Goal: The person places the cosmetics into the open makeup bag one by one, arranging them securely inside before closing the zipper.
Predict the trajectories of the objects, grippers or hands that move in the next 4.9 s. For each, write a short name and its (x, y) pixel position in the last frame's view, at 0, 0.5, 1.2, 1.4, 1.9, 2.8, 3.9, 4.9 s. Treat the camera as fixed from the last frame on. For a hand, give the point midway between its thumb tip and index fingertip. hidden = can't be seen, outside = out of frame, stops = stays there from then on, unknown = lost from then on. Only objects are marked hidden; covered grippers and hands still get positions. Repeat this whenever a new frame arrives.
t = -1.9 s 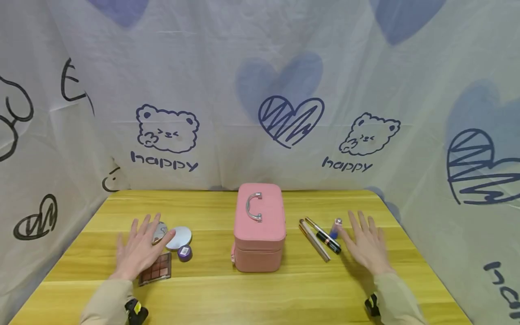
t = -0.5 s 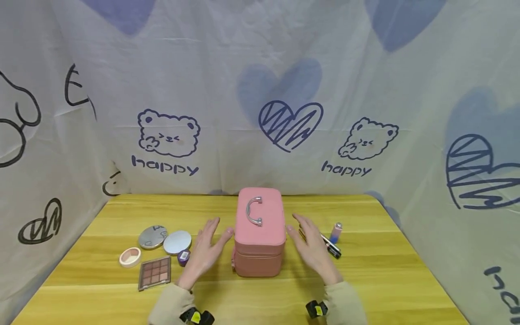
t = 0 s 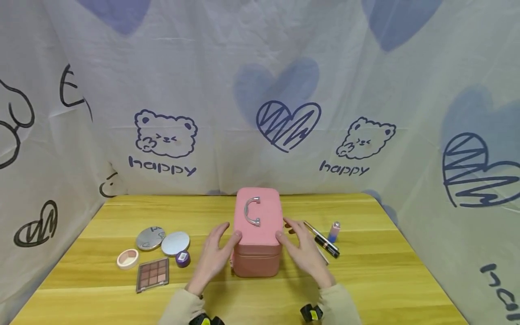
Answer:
pink makeup case with silver handle: (258, 232) (259, 232) (259, 231) (261, 231) (262, 231) (265, 233) (270, 235) (271, 236)
left hand: (234, 223) (240, 224) (241, 220) (241, 219) (243, 217) (237, 232) stops
right hand: (277, 221) (277, 223) (276, 222) (268, 228) (268, 230) (281, 218) (308, 211) (316, 215)

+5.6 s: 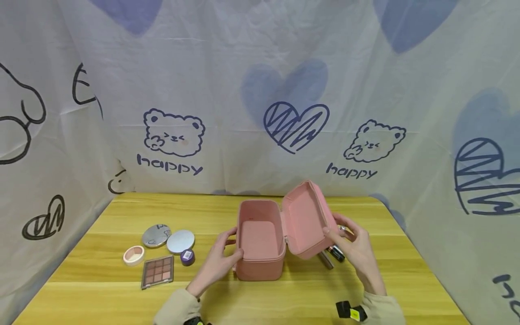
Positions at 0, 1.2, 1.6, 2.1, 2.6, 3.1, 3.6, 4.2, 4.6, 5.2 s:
nine-pan eyeshadow palette: (158, 272) (158, 272) (158, 272) (158, 272) (159, 272) (160, 266) (168, 251) (187, 234) (205, 222) (240, 204)
left hand: (240, 234) (189, 245) (166, 261) (160, 268) (160, 268) (161, 262) (170, 246) (188, 229) (204, 219) (236, 202)

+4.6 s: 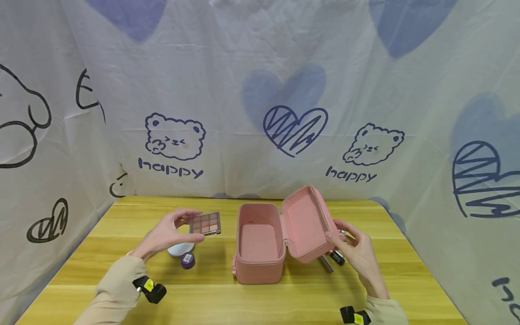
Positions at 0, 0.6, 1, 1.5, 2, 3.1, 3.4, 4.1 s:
nine-pan eyeshadow palette: (205, 224) (240, 206) (255, 206) (263, 213) (265, 219) (254, 238) stops
left hand: (204, 221) (236, 204) (251, 203) (260, 209) (262, 218) (258, 220) (258, 218) (252, 209)

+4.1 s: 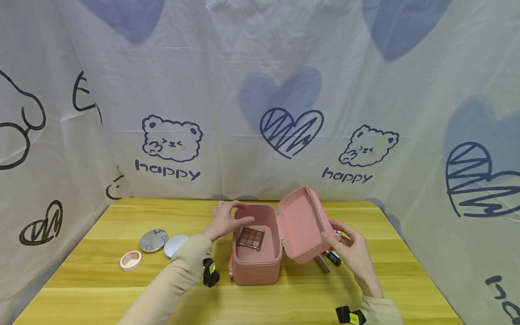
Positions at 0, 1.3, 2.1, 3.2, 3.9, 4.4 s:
plain pale silver round compact: (175, 246) (175, 246) (175, 246) (179, 243) (185, 228) (193, 217)
left hand: (249, 210) (179, 231) (180, 243) (182, 241) (189, 223) (197, 214)

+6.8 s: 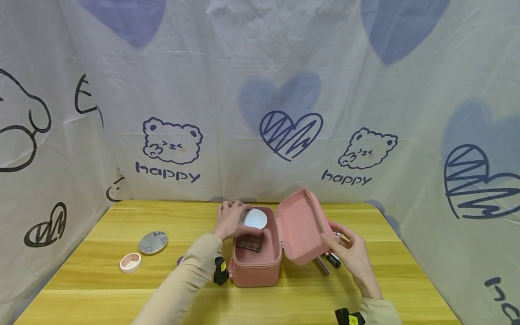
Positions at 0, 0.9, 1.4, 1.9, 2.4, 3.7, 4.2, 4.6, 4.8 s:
plain pale silver round compact: (254, 219) (256, 240) stops
patterned silver round compact: (154, 242) (154, 242) (154, 242) (154, 242) (154, 242) (158, 240) (164, 232) (177, 222) (184, 218)
left hand: (255, 217) (249, 215) (213, 211) (178, 217) (162, 229) (160, 237) (168, 229) (180, 219) (187, 216)

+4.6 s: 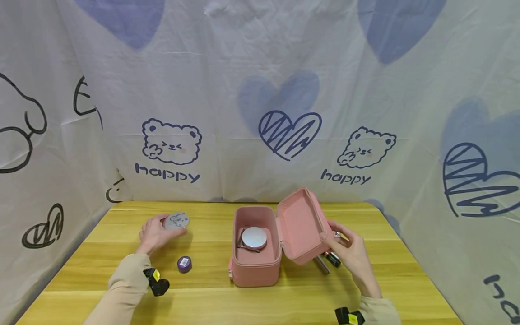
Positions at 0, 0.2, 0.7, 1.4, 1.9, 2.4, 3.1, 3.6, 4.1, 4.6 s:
patterned silver round compact: (176, 222) (183, 218) (201, 210) (231, 201) (247, 207) (254, 219) (255, 236) stops
left hand: (180, 220) (187, 216) (204, 208) (234, 200) (248, 205) (253, 216) (253, 219) (244, 211) (224, 205) (198, 210)

